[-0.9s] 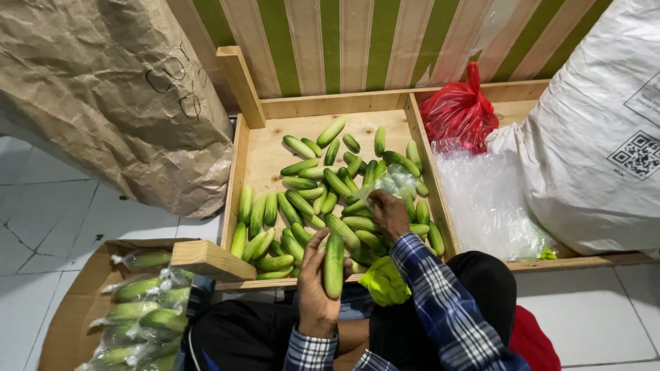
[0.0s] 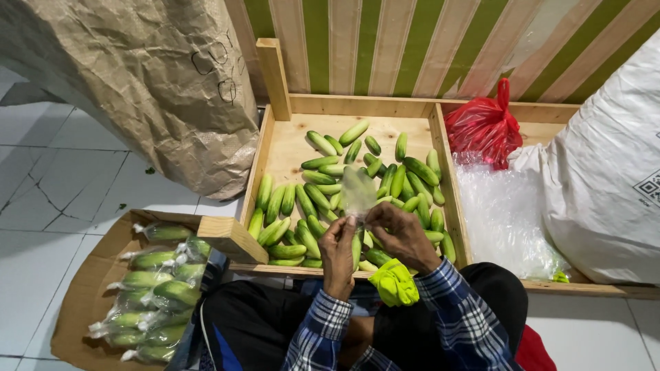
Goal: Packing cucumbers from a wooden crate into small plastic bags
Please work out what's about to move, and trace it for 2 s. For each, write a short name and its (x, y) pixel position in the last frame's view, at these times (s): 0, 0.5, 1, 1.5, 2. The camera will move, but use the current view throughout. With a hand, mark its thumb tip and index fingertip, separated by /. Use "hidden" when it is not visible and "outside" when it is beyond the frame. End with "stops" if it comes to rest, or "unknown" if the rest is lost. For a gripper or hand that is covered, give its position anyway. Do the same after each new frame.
small clear plastic bag: (358, 193) (357, 211) (350, 209) (362, 210) (368, 213)
left hand: (354, 217)/(356, 217) (352, 228)/(357, 226) (338, 223)/(343, 218) (348, 219)/(352, 216) (355, 222)/(355, 221)
right hand: (369, 228)/(366, 221) (379, 210)/(381, 206) (344, 243)/(351, 232) (353, 238)/(354, 226) (356, 243)/(356, 226)

